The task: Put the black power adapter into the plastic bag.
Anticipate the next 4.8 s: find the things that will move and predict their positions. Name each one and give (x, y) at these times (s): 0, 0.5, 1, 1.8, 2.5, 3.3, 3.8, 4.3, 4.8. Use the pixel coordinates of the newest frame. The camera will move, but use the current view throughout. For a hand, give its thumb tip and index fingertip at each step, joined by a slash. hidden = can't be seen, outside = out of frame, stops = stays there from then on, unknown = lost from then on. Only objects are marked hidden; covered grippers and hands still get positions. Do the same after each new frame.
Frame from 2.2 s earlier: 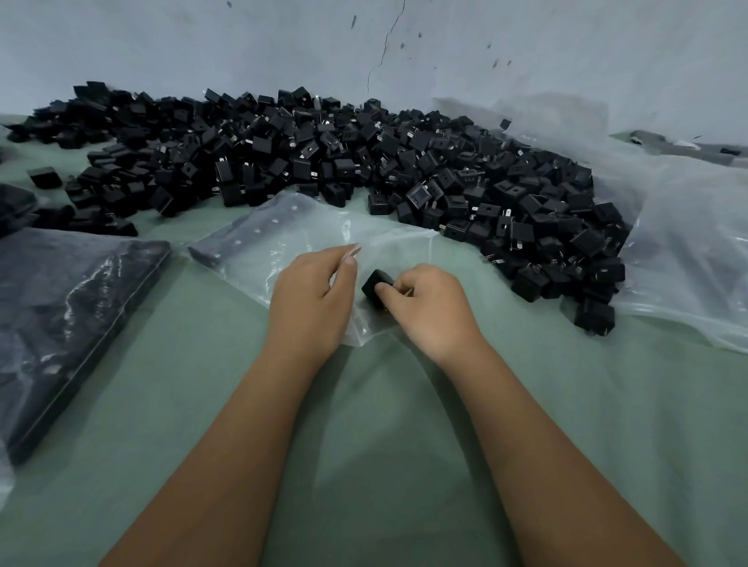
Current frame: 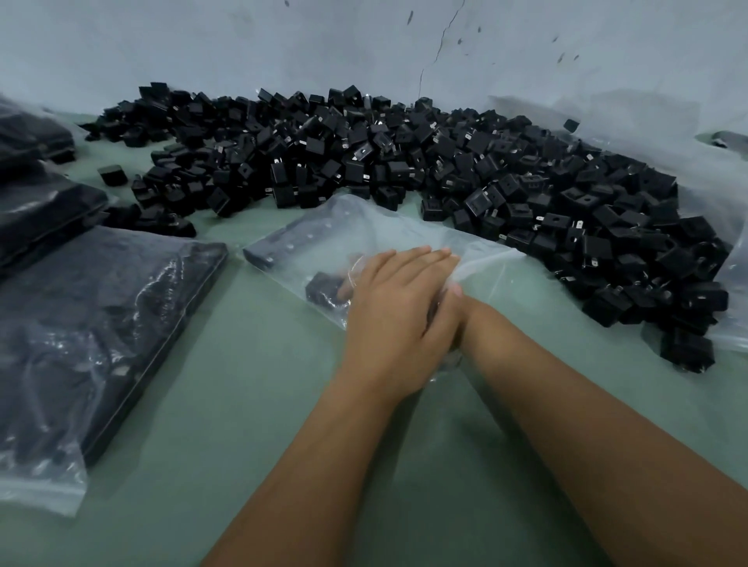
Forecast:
clear zip plastic bag: (365, 248) (366, 249) (360, 264) (377, 273) (370, 259) (372, 260) (363, 249) (360, 256) (373, 269)
black power adapter: hidden hidden hidden (533, 258) (433, 309) hidden hidden hidden hidden
left hand: (450, 280)/(452, 255) (455, 285)/(458, 260) (443, 288)/(445, 254) (437, 286)/(441, 307) (415, 266)/(447, 273) (440, 275)/(438, 251) (444, 275)/(444, 250) (437, 272)/(439, 248) (437, 289)/(438, 273)

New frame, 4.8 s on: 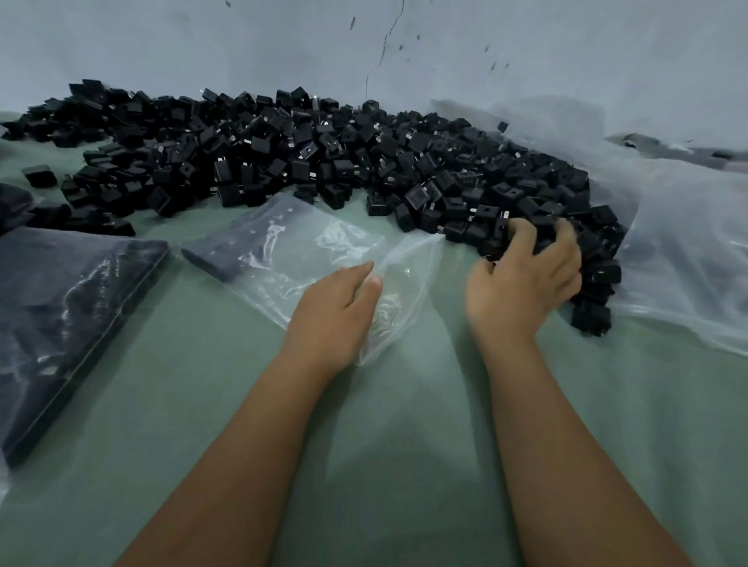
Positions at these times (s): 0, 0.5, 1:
black power adapter: hidden (471, 276) (450, 259)
left hand: (375, 275)/(379, 262) (374, 275)/(366, 303) (371, 269)/(368, 293)
right hand: (497, 269)/(518, 231) (456, 278)/(477, 234) (425, 259)/(458, 233)

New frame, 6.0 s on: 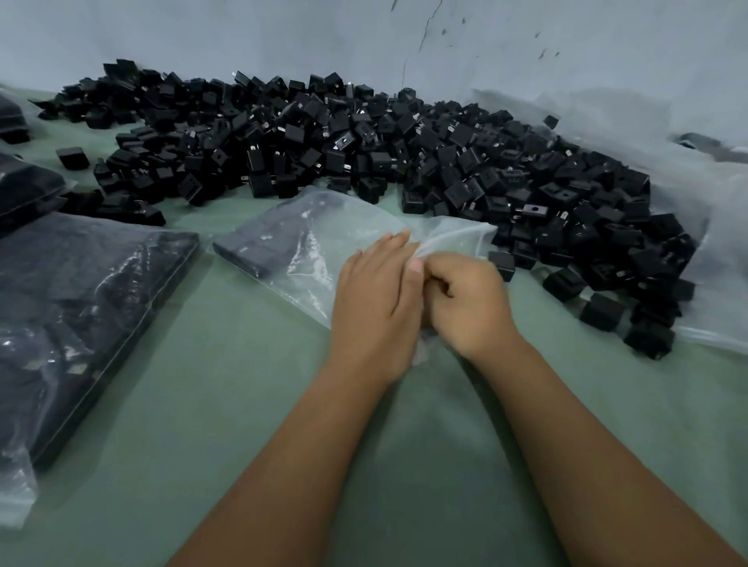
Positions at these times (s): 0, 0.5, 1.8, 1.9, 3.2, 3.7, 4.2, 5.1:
clear zip plastic bag: (341, 248) (353, 256) (347, 251) (347, 251) (341, 244) (339, 245) (337, 250) (359, 261)
black power adapter: (500, 264) (496, 268) (409, 282) (407, 280) hidden hidden hidden hidden
black power adapter: (563, 283) (563, 283) (563, 283) (563, 283) (563, 283) (563, 283) (563, 283) (537, 244)
left hand: (410, 259)/(421, 237) (403, 262)/(418, 257) (384, 246)/(409, 230) (388, 247)/(410, 228) (419, 260)/(424, 237) (421, 261)/(430, 240) (409, 255)/(421, 241) (422, 279)/(424, 308)
right hand: (426, 275)/(413, 284) (493, 273)/(501, 244) (447, 292)/(420, 289) (436, 300)/(410, 292) unknown

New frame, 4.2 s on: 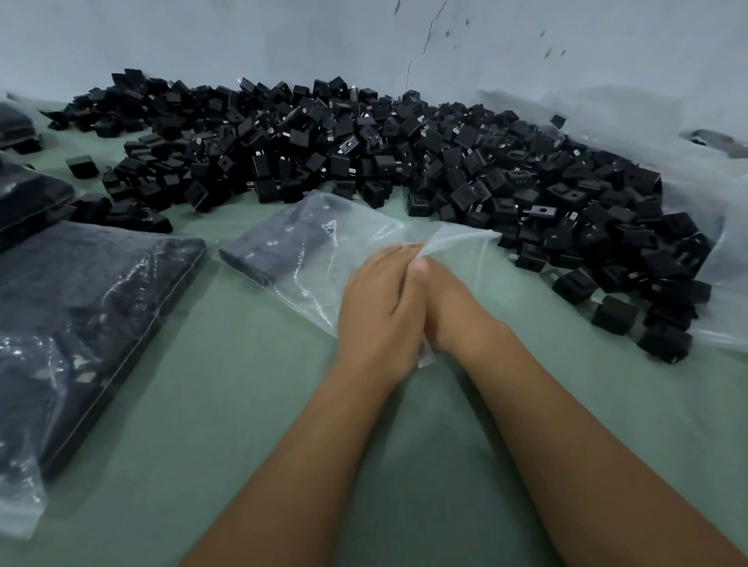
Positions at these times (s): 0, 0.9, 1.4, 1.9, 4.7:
clear zip plastic bag: (342, 255) (365, 266) (354, 258) (349, 260) (378, 303)
black power adapter: (574, 285) (546, 245) (426, 311) (425, 314) hidden
left hand: (415, 259)/(427, 244) (429, 283)/(431, 313) (397, 262)/(422, 260) (392, 262)/(415, 258) (374, 260)/(367, 228)
right hand: (390, 274)/(382, 271) (537, 256)/(564, 224) (435, 279)/(451, 316) (416, 306)/(416, 288) (390, 340)/(376, 329)

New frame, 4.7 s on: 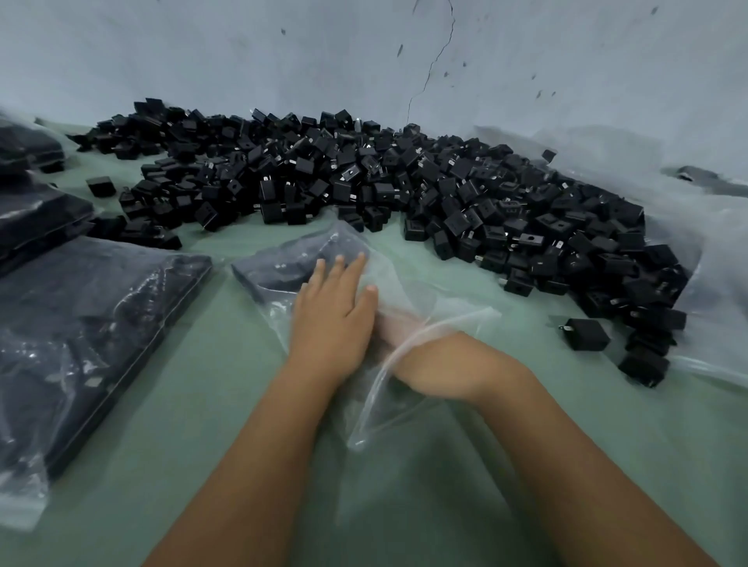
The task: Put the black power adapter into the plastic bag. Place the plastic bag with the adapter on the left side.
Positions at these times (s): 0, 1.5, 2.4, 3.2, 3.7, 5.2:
clear zip plastic bag: (372, 321) (366, 304) (378, 309) (369, 291) (384, 304) (383, 308)
black power adapter: (586, 334) (586, 334) (534, 315) (355, 369) (370, 357) (316, 294)
left hand: (369, 280)/(364, 251) (308, 264)/(319, 256) (377, 327)/(380, 292) (361, 306)/(360, 309) (391, 321)/(387, 307) (302, 293)/(300, 270)
right hand: (382, 357)/(370, 346) (470, 275)/(468, 262) (534, 317)/(536, 282) (352, 367)/(348, 340) (362, 346)/(366, 312) (319, 302)/(312, 291)

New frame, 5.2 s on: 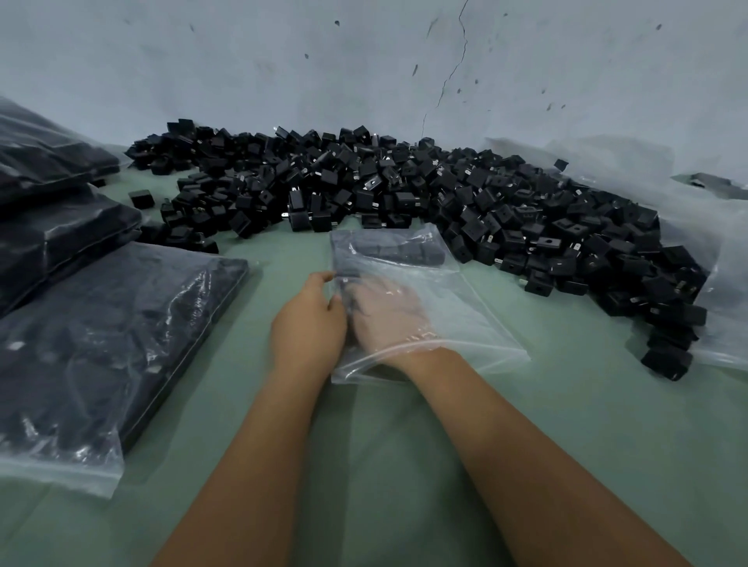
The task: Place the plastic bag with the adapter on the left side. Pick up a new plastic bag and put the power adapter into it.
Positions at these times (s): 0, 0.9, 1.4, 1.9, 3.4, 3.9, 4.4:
black power adapter: (348, 292) (345, 272) stops
black power adapter: hidden hidden hidden (529, 311) (385, 332) (402, 339) (396, 329)
left hand: (334, 292)/(332, 271) (324, 305)/(350, 292) (328, 307)/(355, 294) (371, 307)/(392, 301) (396, 302)/(390, 307) (310, 259)/(343, 273) (332, 281)/(349, 278)
right hand: (349, 301)/(342, 292) (601, 295)/(602, 271) (526, 299)/(545, 245) (567, 309)/(564, 271) (382, 314)/(399, 305) (397, 336)/(418, 358) (384, 326)/(384, 317)

